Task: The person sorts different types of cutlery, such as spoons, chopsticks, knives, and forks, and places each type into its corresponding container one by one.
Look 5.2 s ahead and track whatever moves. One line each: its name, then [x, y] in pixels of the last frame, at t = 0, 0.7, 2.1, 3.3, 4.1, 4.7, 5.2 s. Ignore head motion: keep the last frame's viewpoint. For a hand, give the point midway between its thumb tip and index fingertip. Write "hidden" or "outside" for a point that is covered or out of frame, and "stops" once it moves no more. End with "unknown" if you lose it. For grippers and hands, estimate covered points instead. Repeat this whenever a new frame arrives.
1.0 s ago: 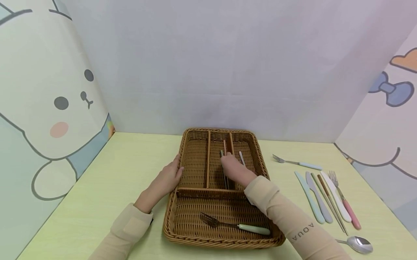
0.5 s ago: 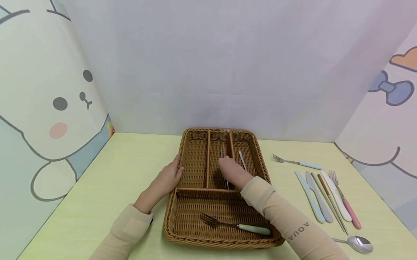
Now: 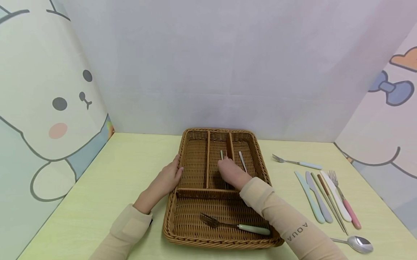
light blue knife: [309, 197] [309, 197] hidden [309, 197] [311, 195] [305, 187] [291, 175]
right hand: [222, 172] [220, 162] [281, 165] [311, 188] [311, 187] [304, 182] [289, 168]

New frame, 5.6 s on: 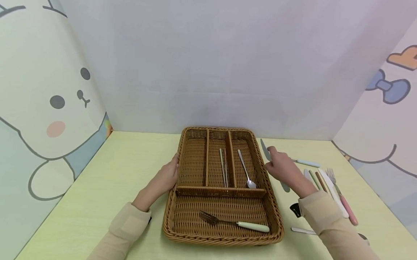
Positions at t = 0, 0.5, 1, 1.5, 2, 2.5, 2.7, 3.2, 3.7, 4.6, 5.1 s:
light blue knife: [274, 165] [252, 161] [231, 160] [214, 162] [202, 162] [198, 162] [198, 164] [197, 168] stops
right hand: [271, 157] [247, 152] [224, 154] [208, 162] [198, 162] [194, 164] [195, 169] [193, 174] [192, 172] [210, 160] [237, 156]

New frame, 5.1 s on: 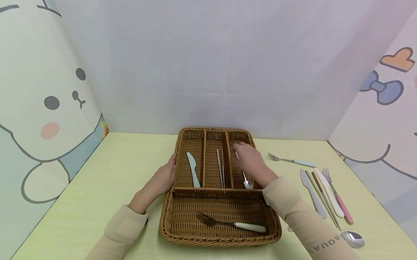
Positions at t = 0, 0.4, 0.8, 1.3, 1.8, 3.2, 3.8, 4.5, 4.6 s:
lavender knife: [312, 194] [312, 194] [312, 194] [312, 194] [312, 194] [310, 192] [299, 183] [281, 175] [278, 174]
right hand: [234, 156] [264, 159] [282, 169] [304, 181] [315, 187] [313, 189] [300, 181] [280, 171] [277, 170]

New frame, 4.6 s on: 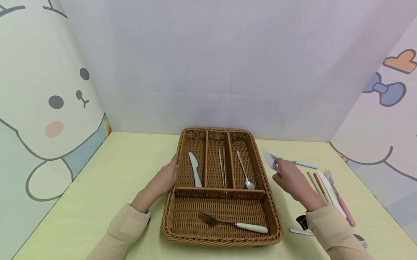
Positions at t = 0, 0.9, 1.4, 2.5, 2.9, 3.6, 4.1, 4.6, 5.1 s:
lavender knife: [280, 174] [244, 165] [225, 165] [203, 169] [197, 169] [190, 169] stops
right hand: [279, 171] [244, 165] [224, 164] [196, 167] [190, 173] [189, 178] [189, 171] [198, 163] [219, 154]

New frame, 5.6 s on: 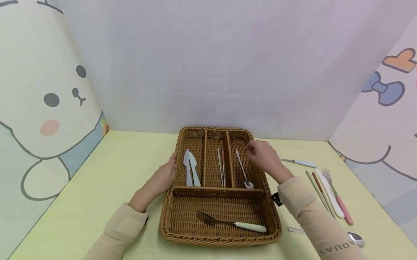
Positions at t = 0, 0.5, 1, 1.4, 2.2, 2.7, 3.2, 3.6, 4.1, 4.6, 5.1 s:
green-topped metal chopstick: [322, 199] [322, 199] [322, 199] [322, 199] [321, 199] [319, 198] [310, 191] [301, 186] [289, 177] [272, 170] [253, 164]
right hand: [249, 152] [280, 159] [304, 174] [316, 183] [319, 188] [316, 186] [308, 181] [298, 177] [284, 166] [267, 158] [247, 156]

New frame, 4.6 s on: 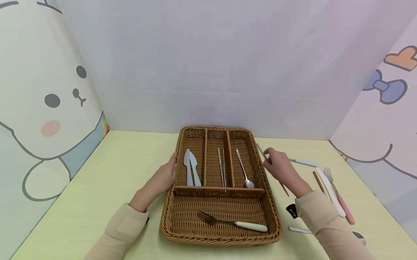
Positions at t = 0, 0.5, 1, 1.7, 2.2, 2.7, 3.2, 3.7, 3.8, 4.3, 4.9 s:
green-topped metal chopstick: [272, 169] [254, 163] [238, 163] [225, 161] [222, 163] [220, 166] stops
right hand: [268, 158] [248, 155] [232, 156] [220, 155] [219, 160] [217, 168] [217, 168] [217, 160] [218, 158] [232, 154] [256, 151]

